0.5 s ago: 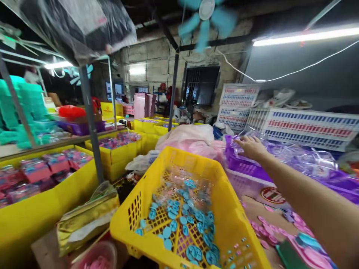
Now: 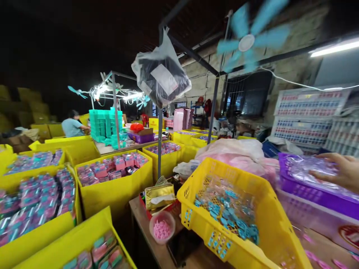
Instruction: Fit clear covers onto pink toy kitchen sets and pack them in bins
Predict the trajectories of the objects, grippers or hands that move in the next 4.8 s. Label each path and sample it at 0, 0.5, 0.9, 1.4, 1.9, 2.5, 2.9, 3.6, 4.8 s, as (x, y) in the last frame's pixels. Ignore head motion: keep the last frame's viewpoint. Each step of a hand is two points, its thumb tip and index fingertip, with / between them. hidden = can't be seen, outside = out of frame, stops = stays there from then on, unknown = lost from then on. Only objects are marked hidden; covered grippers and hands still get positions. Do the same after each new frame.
clear plastic cover: hidden (333, 254) outside outside hidden outside outside outside outside
clear plastic cover: hidden (308, 249) outside outside stops

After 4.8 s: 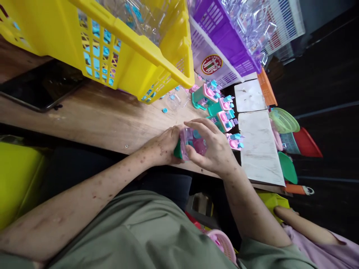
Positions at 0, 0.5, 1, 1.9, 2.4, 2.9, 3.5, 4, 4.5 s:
pink and teal toy kitchen set: hidden (189, 143) (191, 143) (192, 143) (193, 144) (183, 141) (166, 137) (165, 135) (176, 138)
clear plastic cover: (196, 143) (203, 142) (205, 140) (204, 142) (202, 144) (193, 138) (173, 128) (171, 127) (197, 136)
right hand: (186, 147)/(183, 125) (197, 144)/(197, 122) (203, 141)/(202, 122) (200, 130)/(198, 127) (206, 128)/(200, 121) (225, 122)/(208, 113) (182, 129)/(178, 103) (176, 124)/(173, 103) (214, 133)/(194, 101)

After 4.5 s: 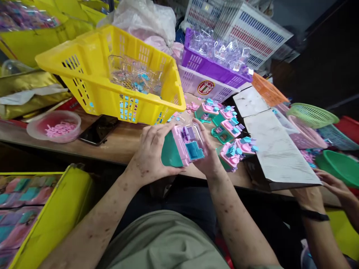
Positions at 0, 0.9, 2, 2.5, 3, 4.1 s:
pink and teal toy kitchen set: (179, 146) (183, 160) (144, 142) stops
pink and teal toy kitchen set: (231, 155) (231, 155) (202, 154) (192, 155) (188, 154) (196, 155)
clear plastic cover: (192, 141) (196, 159) (144, 135) stops
clear plastic cover: (181, 121) (181, 121) (181, 121) (181, 121) (179, 119) (225, 144)
left hand: (187, 171)/(178, 124) (179, 178)/(182, 142) unknown
right hand: (203, 136)/(188, 119) (208, 125)/(190, 122) (204, 159)/(202, 143) (191, 161)/(190, 140) (179, 120)/(184, 104) (222, 154)/(220, 132)

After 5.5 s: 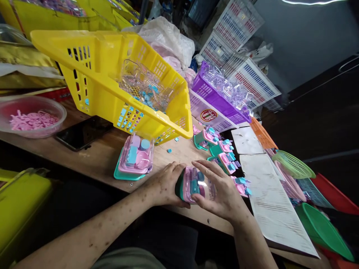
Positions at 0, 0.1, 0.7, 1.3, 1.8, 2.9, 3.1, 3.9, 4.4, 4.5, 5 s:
pink and teal toy kitchen set: (187, 185) (187, 185) (190, 185) (192, 187) (193, 189) (195, 188) stops
left hand: (188, 209)/(189, 171) (188, 209)/(189, 170) (187, 207)/(189, 172) (194, 211)/(194, 171) (192, 207)/(193, 176) (197, 217)/(193, 173) (198, 217)/(193, 173) (197, 214)/(193, 173) (200, 212)/(194, 174) (198, 213)/(194, 173) (194, 215)/(195, 171)
right hand: (190, 191)/(191, 163) (190, 192)/(191, 163) (194, 186)/(192, 166) (197, 182)/(195, 167) (198, 185)/(194, 170) (196, 180)/(192, 167) (196, 179)/(192, 166) (198, 181)/(196, 167) (196, 184)/(195, 167) (197, 184)/(197, 167) (207, 180)/(207, 168)

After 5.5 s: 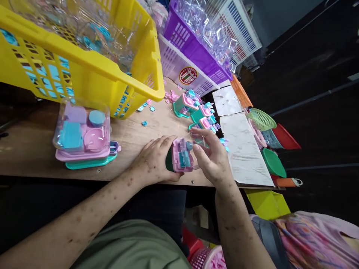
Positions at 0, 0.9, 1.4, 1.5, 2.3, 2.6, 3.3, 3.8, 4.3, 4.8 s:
pink and teal toy kitchen set: (179, 156) (178, 156) (177, 156) (178, 157) (181, 157) (180, 157) (181, 163) (178, 163) stops
clear plastic cover: (193, 151) (186, 154) (182, 153) (184, 154) (186, 155) (185, 155) (185, 158) (182, 155) (181, 158) (184, 158)
left hand: (179, 174)/(180, 140) (179, 175)/(178, 141) (178, 174)/(177, 141) (178, 174)/(177, 142) (188, 175)/(183, 141) (188, 179)/(180, 141) (187, 179)/(180, 143) (176, 150)/(180, 139) (176, 149)/(181, 138) (175, 153)/(179, 137)
right hand: (191, 146)/(191, 133) (181, 148)/(176, 136) (178, 150)/(175, 138) (178, 150)/(175, 138) (182, 132)/(181, 137) (180, 133)/(173, 135) (175, 134)/(170, 125) (182, 125)/(177, 119) (179, 134)/(172, 124) (182, 131)/(178, 120)

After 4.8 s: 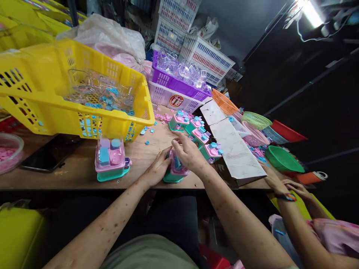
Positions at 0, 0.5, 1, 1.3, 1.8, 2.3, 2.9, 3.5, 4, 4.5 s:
left hand: (172, 158)/(174, 147) (179, 181)/(172, 150) (178, 182)/(174, 153) (179, 182)/(174, 152) (182, 180)/(175, 151) (181, 179)/(175, 152) (183, 179)/(176, 152) (184, 180)/(178, 154) (186, 182)/(178, 153) (183, 184)/(175, 148)
right hand: (173, 141)/(170, 134) (180, 134)/(172, 137) (164, 143)/(163, 142) (164, 146)/(163, 142) (171, 165)/(171, 141) (180, 155)/(176, 147) (175, 163)/(168, 151) (177, 164)/(169, 152) (180, 157)/(172, 150) (182, 151)/(177, 140)

